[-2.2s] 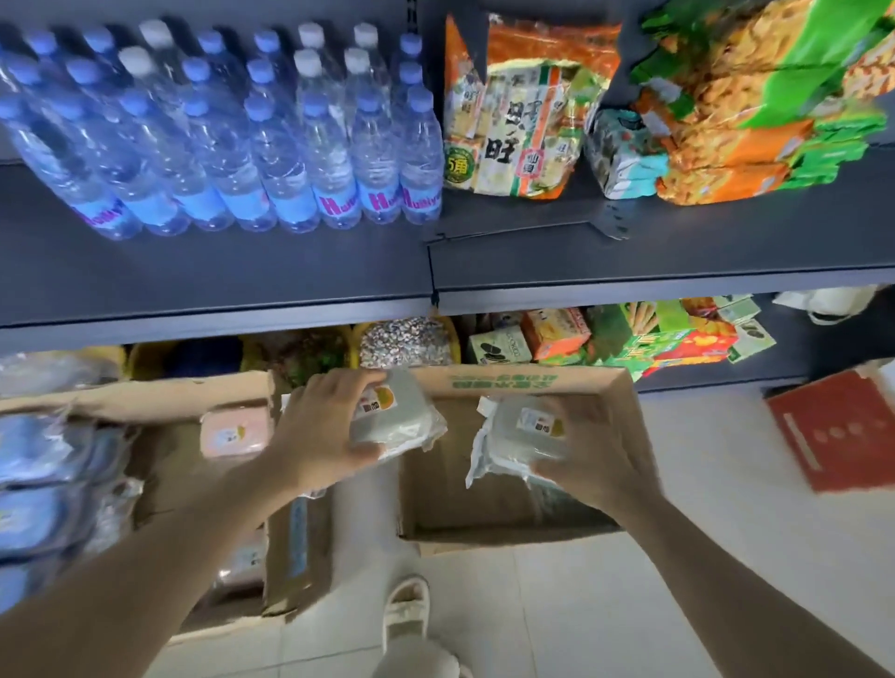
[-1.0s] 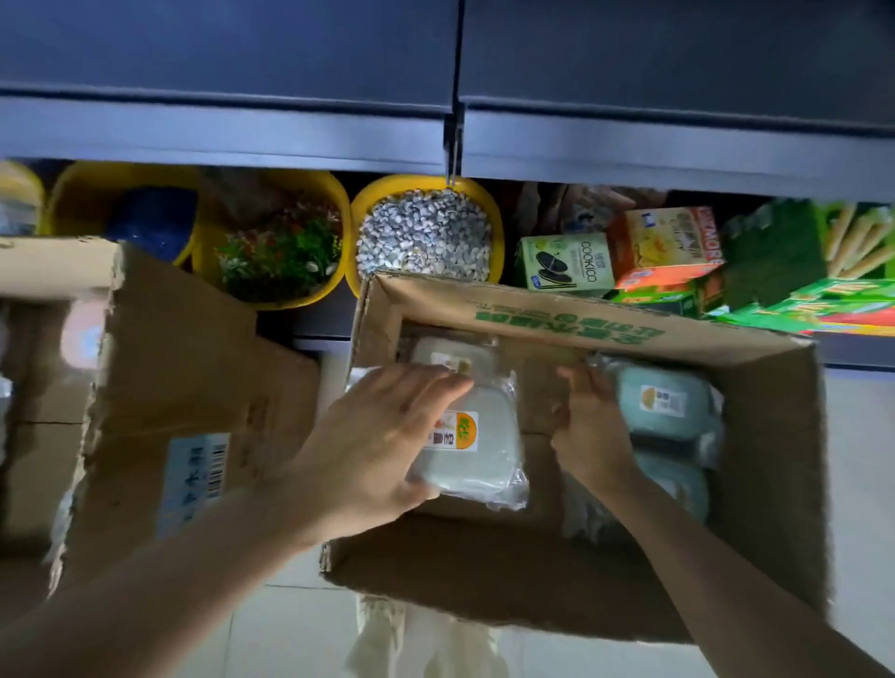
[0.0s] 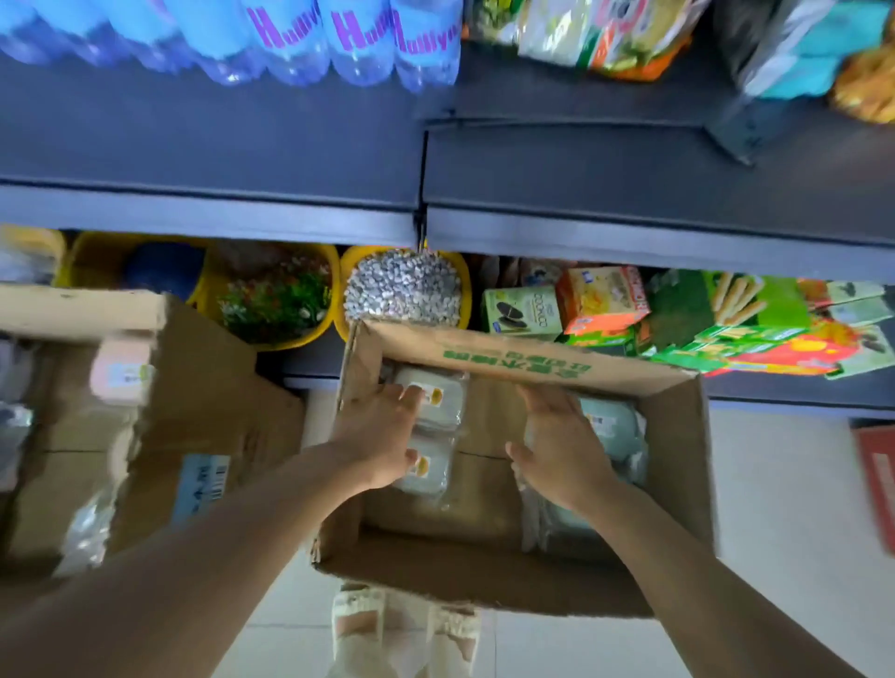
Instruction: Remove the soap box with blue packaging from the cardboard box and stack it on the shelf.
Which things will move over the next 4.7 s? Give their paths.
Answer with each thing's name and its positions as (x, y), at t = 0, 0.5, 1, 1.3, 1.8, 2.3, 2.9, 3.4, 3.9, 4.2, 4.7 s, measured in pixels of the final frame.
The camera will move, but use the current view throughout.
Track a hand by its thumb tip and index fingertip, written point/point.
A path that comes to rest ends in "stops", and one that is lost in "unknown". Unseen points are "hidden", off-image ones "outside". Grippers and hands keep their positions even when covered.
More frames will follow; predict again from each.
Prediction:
left hand: (422, 444)/(422, 384) outside unknown

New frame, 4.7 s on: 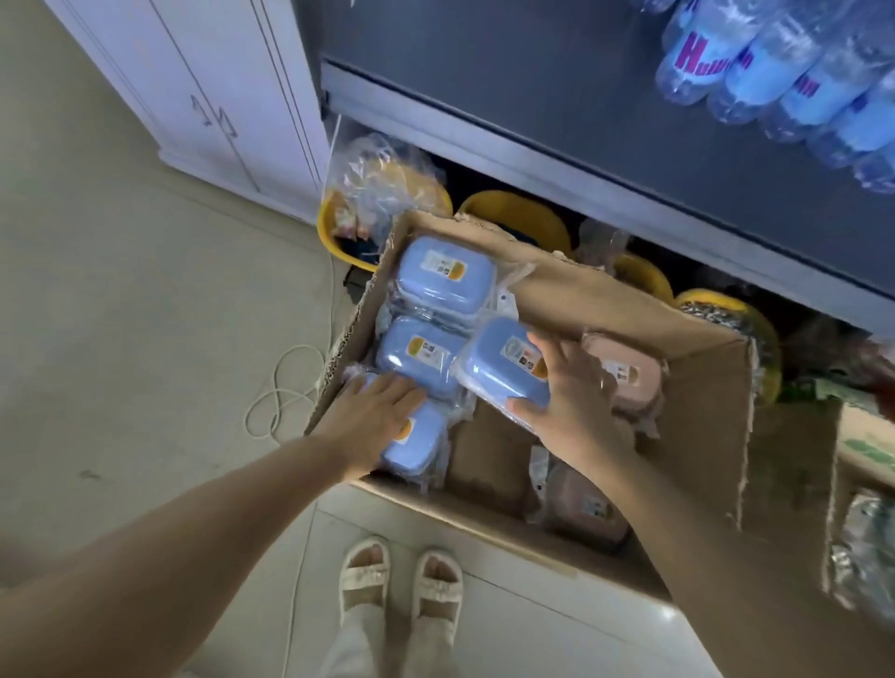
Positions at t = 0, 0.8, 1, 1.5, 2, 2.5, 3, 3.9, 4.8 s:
blue soap box: (413, 436) (398, 432) (389, 441) (389, 441) hidden hidden hidden hidden hidden
blue soap box: (506, 363) (411, 342) (414, 349) (414, 349) hidden hidden hidden hidden hidden
left hand: (385, 444)/(424, 391) (362, 459)/(383, 403) (382, 424)/(401, 363) outside unknown
right hand: (510, 394)/(530, 330) (431, 389)/(433, 332) (436, 374)/(443, 311) outside unknown

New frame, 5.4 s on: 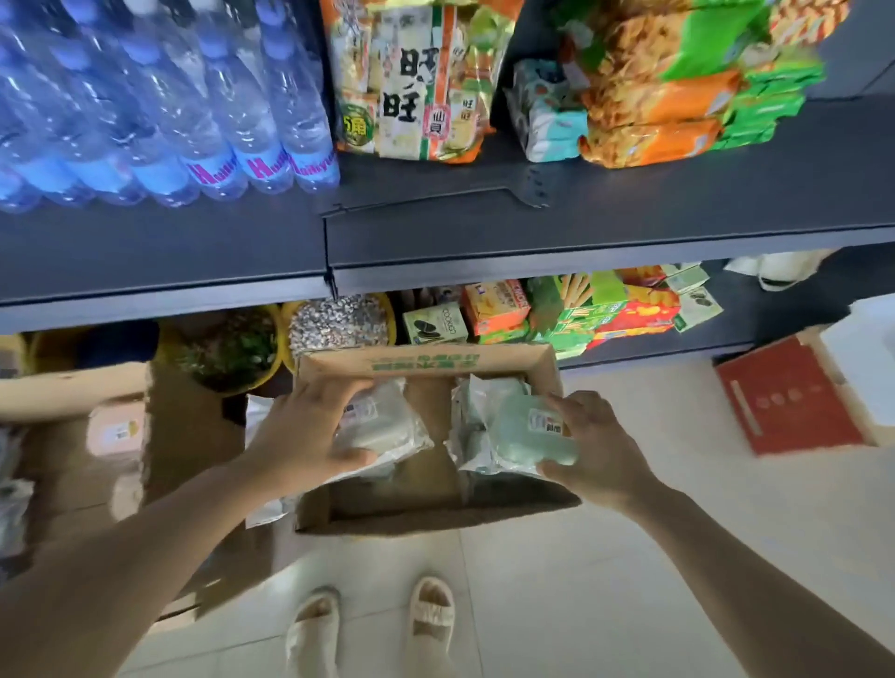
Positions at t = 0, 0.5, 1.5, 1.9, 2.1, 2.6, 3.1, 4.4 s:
gray soap box: (375, 419) (388, 414) (375, 401) (357, 406) stops
green soap box: (531, 429) (493, 388) (490, 390) (496, 395) stops
left hand: (381, 453)/(374, 378) (387, 437)/(388, 383) (363, 420)/(383, 375) (359, 359)/(357, 330) (309, 261)/(305, 218) unknown
right hand: (539, 458)/(542, 391) (500, 410)/(502, 364) (480, 411)/(496, 369) (472, 351)/(478, 317) (465, 248)/(466, 190) unknown

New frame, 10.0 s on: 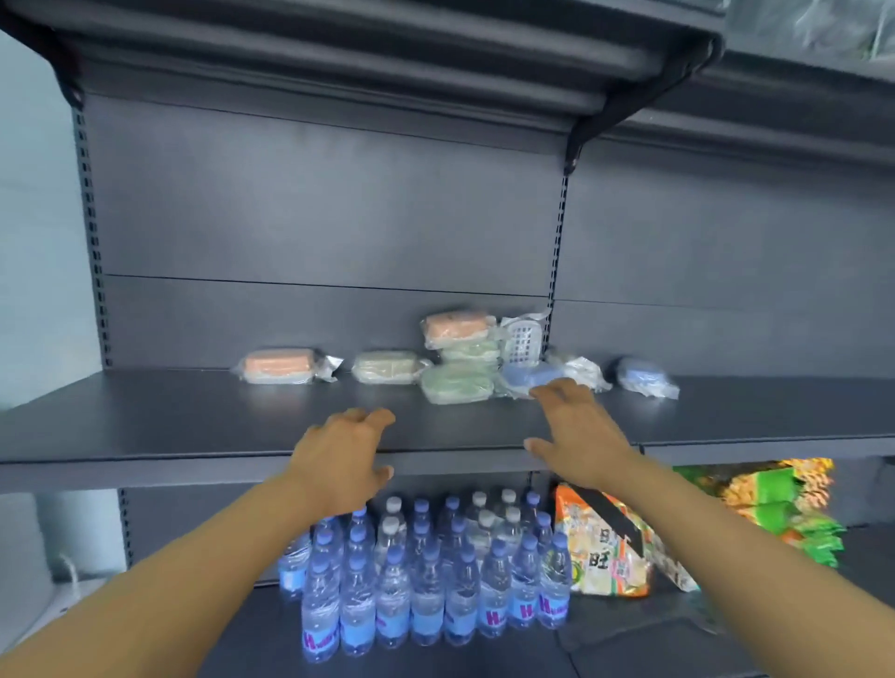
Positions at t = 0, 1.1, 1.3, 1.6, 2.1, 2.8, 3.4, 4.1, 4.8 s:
green soap box: (459, 383) (460, 392) (458, 395) (451, 396) (511, 535) outside outside outside hidden
blue soap box: (529, 376) (527, 387) (529, 388) (531, 386) (616, 519) outside outside outside outside
left hand: (393, 458)/(394, 403) (481, 395)/(462, 372) (475, 400)/(460, 368) (470, 408)/(445, 372) (544, 565)/(499, 503) outside outside outside outside
right hand: (522, 435)/(532, 384) (530, 401)/(514, 370) (533, 409)/(514, 369) (531, 404)/(523, 365) (615, 548)/(606, 481) outside outside outside outside

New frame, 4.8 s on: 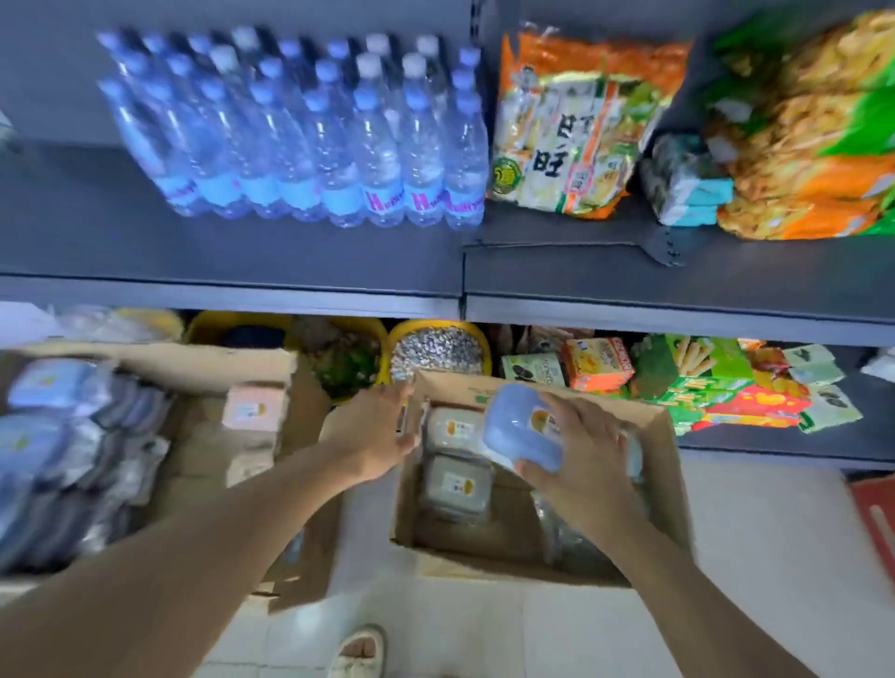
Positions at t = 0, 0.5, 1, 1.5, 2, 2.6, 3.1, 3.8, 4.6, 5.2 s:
blue soap box: (524, 429) (81, 380) outside outside outside outside hidden hidden hidden hidden
left hand: (421, 427)/(414, 382) outside outside outside outside outside unknown
right hand: (517, 461)/(539, 400) (84, 419)/(136, 347) outside outside outside outside unknown

